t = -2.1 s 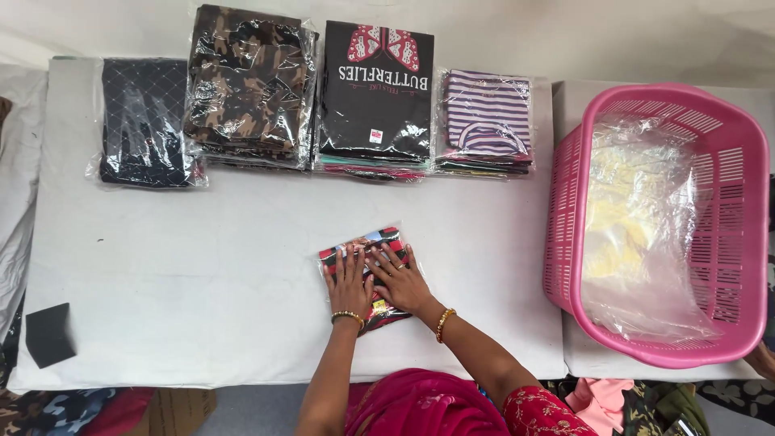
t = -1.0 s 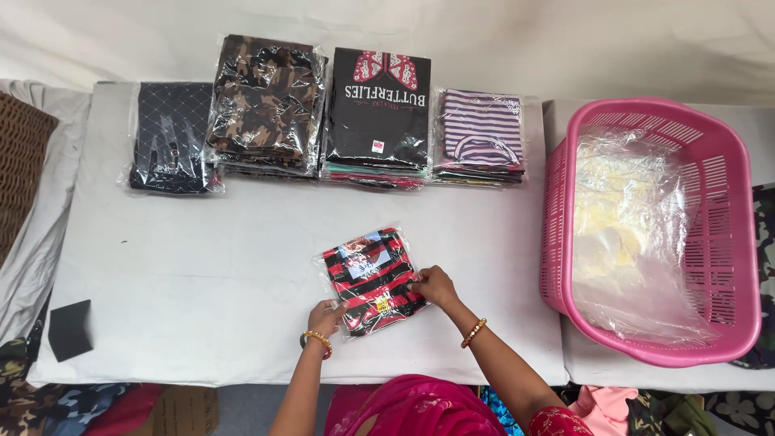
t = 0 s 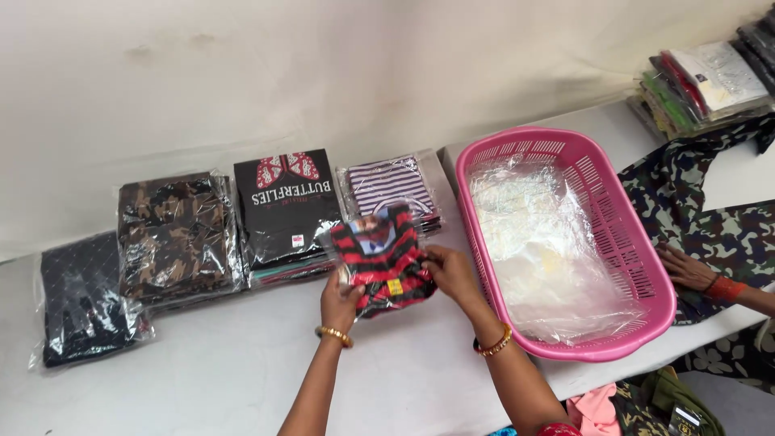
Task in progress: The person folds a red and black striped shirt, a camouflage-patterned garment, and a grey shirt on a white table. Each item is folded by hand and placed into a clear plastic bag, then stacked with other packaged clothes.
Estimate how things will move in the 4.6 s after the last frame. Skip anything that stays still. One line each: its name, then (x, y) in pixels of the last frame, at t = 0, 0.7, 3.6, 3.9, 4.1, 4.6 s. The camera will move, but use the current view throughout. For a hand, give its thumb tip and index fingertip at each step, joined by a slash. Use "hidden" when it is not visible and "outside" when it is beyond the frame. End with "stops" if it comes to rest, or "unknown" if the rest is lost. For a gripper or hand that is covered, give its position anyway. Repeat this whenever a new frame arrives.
red and black striped shirt in clear bag: (384, 260) (391, 184) (389, 196) stops
brown camouflage pants with black waistband: hidden hidden hidden hidden outside (305, 396)
left hand: (362, 289)/(347, 264) (368, 207)/(355, 180) unknown
right hand: (424, 264)/(424, 252) (429, 193)/(434, 173) (366, 366)/(362, 343) (324, 410)/(306, 373) (329, 413)/(314, 383) (397, 348)/(410, 340)

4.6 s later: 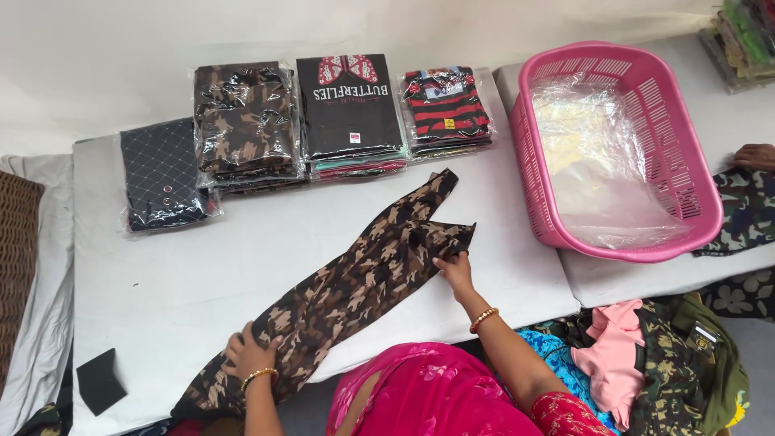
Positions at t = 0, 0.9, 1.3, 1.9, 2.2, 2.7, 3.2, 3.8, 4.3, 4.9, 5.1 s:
brown camouflage pants with black waistband: (345, 291) (383, 254) (386, 254) (393, 264) (402, 252) (386, 248) (380, 243) (380, 238) (386, 233) (379, 239) (381, 231)
left hand: (283, 338)/(254, 325) (322, 297)/(293, 284) (332, 289)/(315, 291) (364, 271)/(350, 242) (347, 277)/(346, 260) (286, 244)/(266, 227) (316, 287)/(312, 274) (328, 283)/(330, 264) (346, 270)/(357, 256) (296, 288)/(300, 247) (313, 292)/(326, 246)
right hand: (434, 257)/(446, 252) (443, 247)/(449, 229) (382, 268)/(377, 251) (381, 251)/(376, 236) (428, 202)/(427, 191) (400, 308)/(391, 301) (393, 329)/(376, 312) (370, 290)/(375, 280) (395, 249)/(387, 236) (387, 317)/(366, 310) (387, 284)/(380, 278)

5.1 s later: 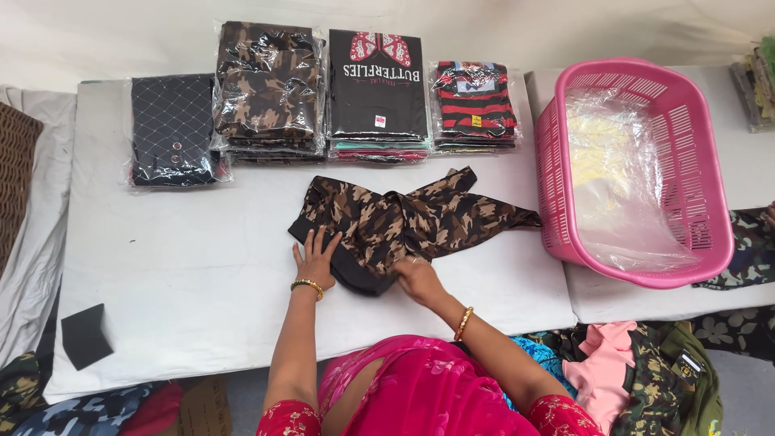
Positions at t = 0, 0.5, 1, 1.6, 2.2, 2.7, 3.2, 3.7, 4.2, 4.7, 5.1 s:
brown camouflage pants with black waistband: (397, 224) (422, 224) (413, 216) (448, 247) (445, 247) (444, 248) (447, 264) (406, 229) (309, 228) (379, 134) (378, 223)
left hand: (322, 277)/(340, 233) (361, 225)/(355, 210) (326, 161)/(341, 162) (386, 243)/(396, 251) (413, 256)/(395, 222) (402, 253)/(388, 238) (428, 238)/(421, 216) (358, 219)/(350, 206) (158, 212)/(127, 178) (194, 119)/(149, 115) (221, 256)/(217, 247)
right hand: (399, 277)/(392, 271) (447, 181)/(445, 176) (459, 165)/(456, 149) (452, 214)/(443, 206) (458, 219)/(459, 205) (462, 218)/(459, 205) (433, 248)/(436, 220) (433, 252)/(427, 232) (443, 239)/(448, 228) (583, 157)/(585, 150) (465, 262)/(464, 257)

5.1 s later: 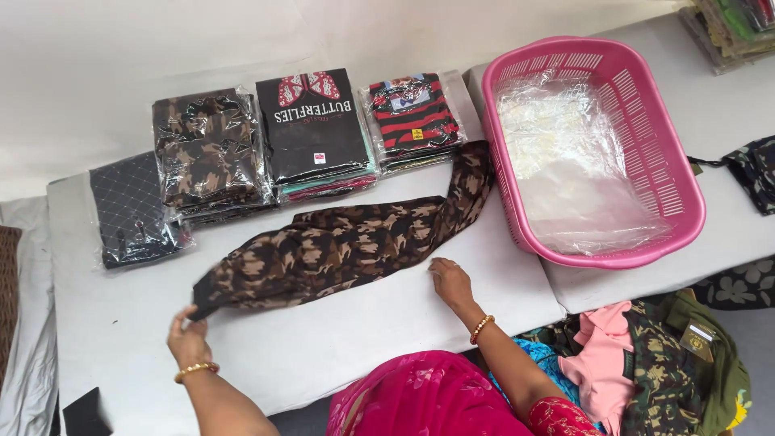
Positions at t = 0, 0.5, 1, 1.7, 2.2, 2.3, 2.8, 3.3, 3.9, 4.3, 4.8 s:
brown camouflage pants with black waistband: (345, 248) (339, 257) (329, 255) (311, 240) (337, 265) (336, 267) (339, 268) (348, 263) (345, 267) (316, 280) (315, 284)
left hand: (192, 314)/(186, 307) (232, 317)/(216, 330) (198, 315)/(189, 319) (166, 285)/(151, 287) (201, 326)/(187, 330) (202, 331)/(190, 336) (214, 337)/(190, 348) (252, 314)/(226, 306) (334, 282)/(330, 272) (316, 276)/(340, 268) (351, 272)/(334, 257)
right hand: (435, 272)/(432, 267) (443, 239)/(433, 229) (463, 212)/(460, 208) (467, 173)/(468, 170) (478, 250)/(472, 244) (479, 261)/(474, 254) (471, 241)/(484, 225) (481, 208)/(494, 186) (465, 209)/(469, 207) (363, 290)/(363, 285) (402, 282)/(396, 274)

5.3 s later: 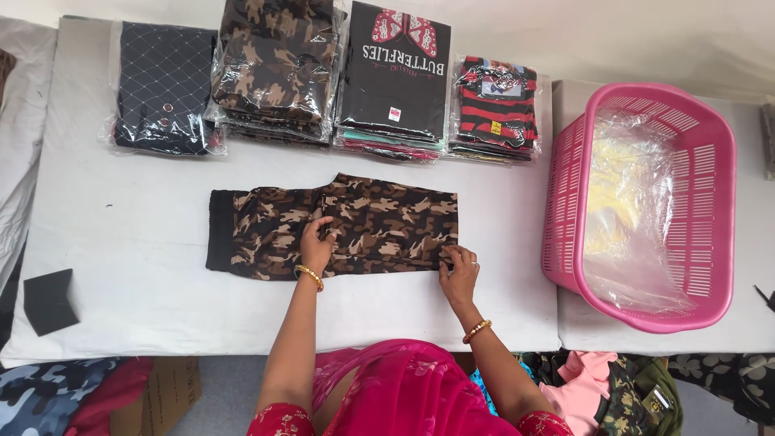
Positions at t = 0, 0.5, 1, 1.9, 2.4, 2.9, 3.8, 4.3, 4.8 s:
brown camouflage pants with black waistband: (335, 229) (329, 231) (329, 229) (333, 224) (334, 223) (330, 223) (307, 224) stops
left hand: (336, 236)/(332, 222) (337, 241)/(325, 242) (327, 232)/(321, 233) (322, 233)/(323, 218) (325, 227)/(319, 208) (320, 229)/(317, 200) (283, 218)/(307, 215) (309, 221)/(301, 214) (265, 221)/(261, 225)
right hand: (443, 265)/(444, 248) (450, 264)/(453, 253) (450, 265)/(451, 258) (436, 207)/(445, 194) (433, 229)/(445, 226) (434, 229)/(439, 230) (337, 249)/(335, 227) (376, 256)/(373, 245) (372, 254)/(372, 245)

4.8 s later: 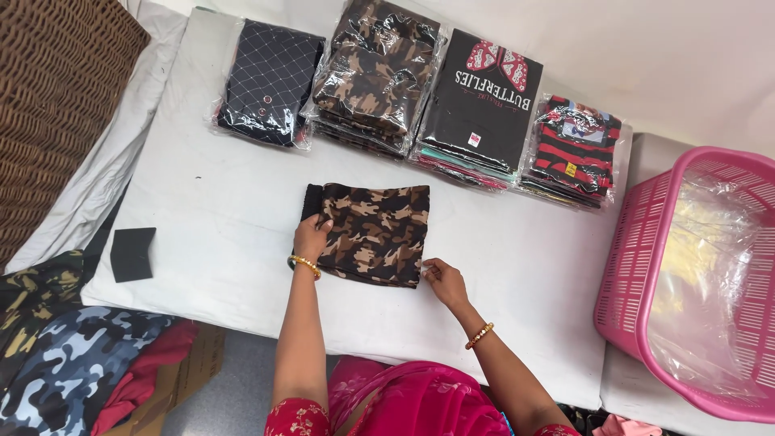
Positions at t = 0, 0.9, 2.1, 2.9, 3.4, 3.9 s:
brown camouflage pants with black waistband: (366, 234) (359, 226) (387, 235) (377, 238) stops
left hand: (331, 222)/(326, 224) (325, 215)/(320, 217) (345, 240)/(326, 216) (335, 223)/(323, 225) (338, 226)/(322, 203) (338, 204)/(327, 195)
right hand: (424, 273)/(425, 265) (402, 221)/(414, 212) (424, 280)/(441, 255) (410, 276)/(420, 269) (422, 268)/(437, 265) (418, 228)/(440, 211)

